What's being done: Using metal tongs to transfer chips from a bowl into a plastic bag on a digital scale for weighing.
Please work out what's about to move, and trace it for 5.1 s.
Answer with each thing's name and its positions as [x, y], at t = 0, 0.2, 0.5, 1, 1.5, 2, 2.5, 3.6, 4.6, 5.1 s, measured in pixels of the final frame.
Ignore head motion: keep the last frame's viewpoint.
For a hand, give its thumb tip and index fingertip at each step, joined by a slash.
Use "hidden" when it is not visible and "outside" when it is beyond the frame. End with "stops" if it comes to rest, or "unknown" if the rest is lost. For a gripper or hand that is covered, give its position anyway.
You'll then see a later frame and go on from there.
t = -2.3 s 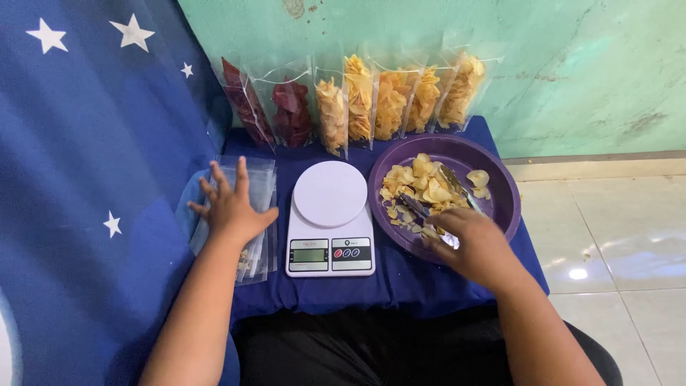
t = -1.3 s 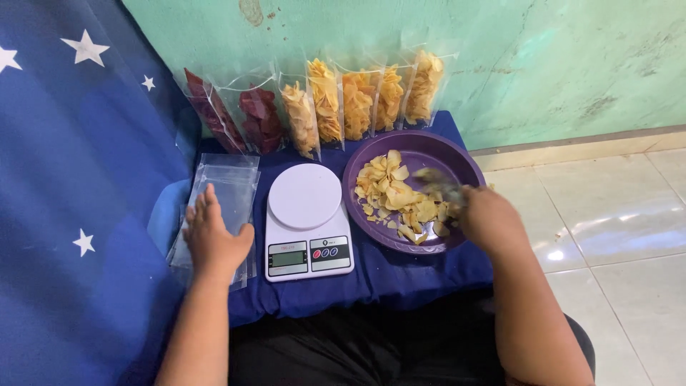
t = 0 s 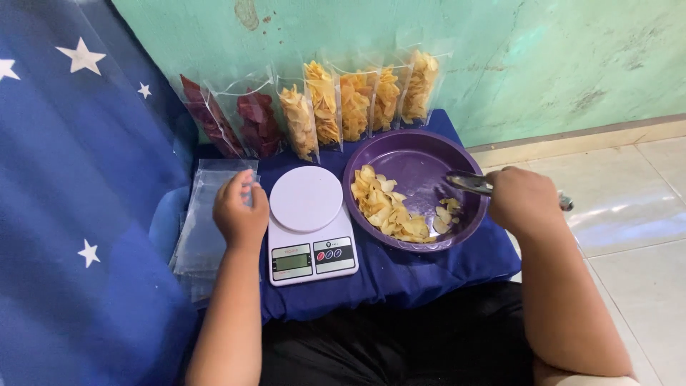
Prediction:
metal tongs: [502, 190] [513, 196] [497, 197] [510, 183] [477, 188] [457, 194] [433, 175] [430, 182] stops
left hand: [255, 187]/[251, 173] [260, 186]/[265, 178] [270, 188]/[274, 180] [271, 189]/[273, 182] [270, 190]/[273, 182] [272, 191]/[272, 183] [273, 191]/[273, 181] [270, 190]/[268, 181] [262, 186]/[256, 175] [263, 185]/[259, 177]
right hand: [499, 201]/[489, 188] [507, 201]/[498, 203] [496, 201]/[481, 202] [500, 190]/[495, 189] [478, 200]/[463, 195] [459, 203]/[449, 184] [431, 181]/[429, 162] [417, 198]/[425, 173] [329, 158]/[332, 146] [297, 133]/[305, 130]

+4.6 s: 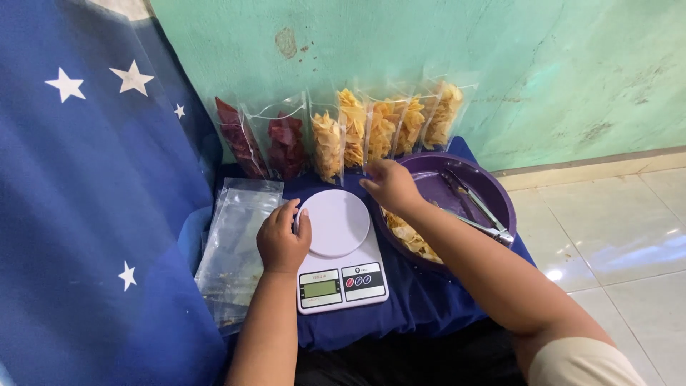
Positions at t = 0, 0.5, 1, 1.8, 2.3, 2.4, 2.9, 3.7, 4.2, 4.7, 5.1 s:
clear bag of pale yellow chips: [327, 145] [327, 145] [323, 142] [322, 137] [331, 145] [341, 152] [339, 188] [335, 190] [332, 184] [396, 160] [402, 165]
left hand: [303, 211]/[298, 200] [304, 210]/[300, 202] [303, 210]/[300, 203] [301, 213]/[296, 205] [298, 215]/[292, 204] [296, 215]/[290, 203] [303, 218]/[296, 204] [311, 223]/[299, 202] [309, 223]/[298, 202] [305, 223]/[295, 202] [302, 221]/[294, 202]
right hand: [364, 185]/[367, 174] [334, 159]/[341, 157] [339, 157]/[342, 159] [334, 149]/[345, 140] [350, 155]/[356, 155] [363, 161]/[366, 160] [364, 200]/[366, 203] [369, 307]/[362, 296] [344, 200]/[351, 182] [423, 172]/[420, 169] [432, 176]/[431, 172]

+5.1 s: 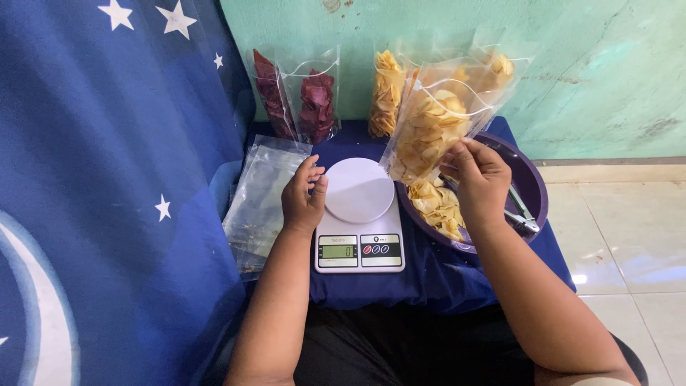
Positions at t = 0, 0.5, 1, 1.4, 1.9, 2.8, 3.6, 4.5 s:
clear bag of pale yellow chips: [431, 129] [419, 136] [357, 155] [359, 157] [359, 157] [359, 157] [359, 157] [346, 144]
left hand: [323, 176]/[317, 157] [327, 177]/[316, 157] [318, 176]/[315, 158] [320, 177]/[317, 159] [320, 176]/[316, 160] [292, 200]/[266, 160] [306, 206]/[284, 152] [370, 172]/[316, 138]
right hand: [461, 143]/[460, 139] [447, 148]/[447, 142] [382, 164]/[383, 158] [403, 220]/[407, 190] [425, 242]/[425, 216] [447, 222]/[452, 202] [426, 258]/[425, 233] [475, 216]/[489, 172]

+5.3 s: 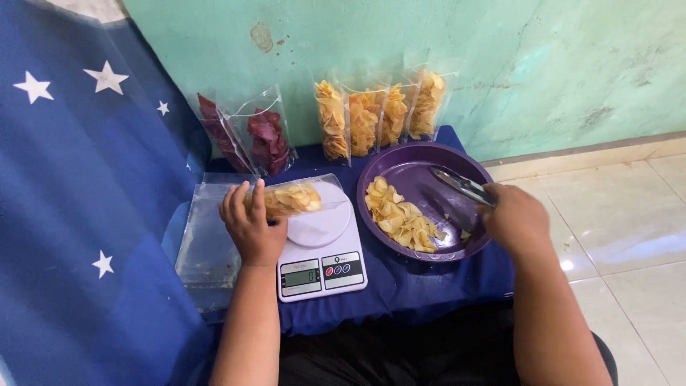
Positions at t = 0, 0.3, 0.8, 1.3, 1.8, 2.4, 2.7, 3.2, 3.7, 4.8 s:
metal tongs: [474, 191] [472, 227] [487, 207] [405, 216] [396, 215] [409, 197] [450, 198] [434, 202] [410, 210] [407, 211]
clear bag of pale yellow chips: [292, 199] [296, 200] [303, 198] [307, 204] [306, 204] [301, 199] [302, 197] [302, 199] [306, 204] [307, 207]
left hand: [272, 207]/[263, 179] [286, 212]/[270, 182] [292, 212]/[276, 185] [291, 206]/[278, 185] [291, 205]/[277, 184] [283, 208]/[268, 179] [285, 209]/[268, 180] [284, 208]/[270, 181] [288, 211]/[277, 184] [288, 212]/[281, 186]
right hand: [481, 210]/[487, 191] [484, 243]/[479, 234] [502, 223]/[501, 201] [416, 232]/[413, 206] [408, 231]/[408, 209] [422, 219]/[429, 196] [462, 218]/[460, 195] [452, 225]/[452, 196] [426, 226]/[427, 198] [426, 223]/[426, 199]

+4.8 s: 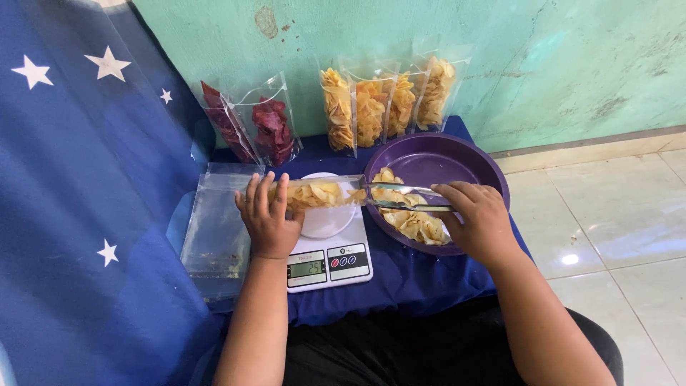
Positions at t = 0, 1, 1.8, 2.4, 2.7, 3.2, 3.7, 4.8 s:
metal tongs: [418, 197] [455, 198] [427, 246] [426, 232] [449, 199] [414, 199] [406, 204] [431, 189]
left hand: [294, 199]/[288, 173] [290, 200]/[278, 170] [291, 199]/[274, 170] [290, 199]/[274, 169] [289, 200]/[276, 169] [294, 198]/[284, 174] [295, 195]/[286, 174] [288, 198]/[278, 170]
right hand: [434, 212]/[434, 188] [465, 212]/[465, 190] [447, 249]/[433, 235] [450, 234]/[443, 220] [465, 219]/[463, 191] [431, 221]/[432, 196] [421, 226]/[422, 204] [451, 206]/[450, 184]

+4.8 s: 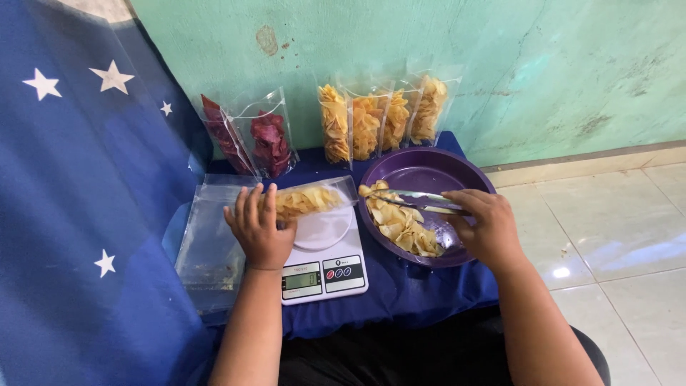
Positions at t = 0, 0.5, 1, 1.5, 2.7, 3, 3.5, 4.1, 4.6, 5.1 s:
metal tongs: [424, 200] [450, 218] [415, 209] [408, 215] [411, 213] [420, 206] [401, 218] stops
clear bag of pale yellow chips: [307, 200] [303, 200] [311, 205] [311, 206] [309, 206] [311, 207] [316, 212] [317, 211] [317, 215] [318, 209]
left hand: [285, 210]/[276, 183] [283, 214]/[269, 183] [291, 210]/[283, 186] [292, 208]/[285, 188] [289, 211]/[284, 187] [289, 211]/[288, 189] [294, 211]/[296, 191] stops
right hand: [445, 217]/[443, 195] [467, 236]/[460, 209] [433, 227]/[432, 203] [424, 234]/[423, 213] [433, 225]/[429, 203] [440, 219]/[438, 199] [427, 225]/[424, 211] [427, 222]/[421, 212] [426, 244]/[420, 213] [418, 236]/[413, 214]

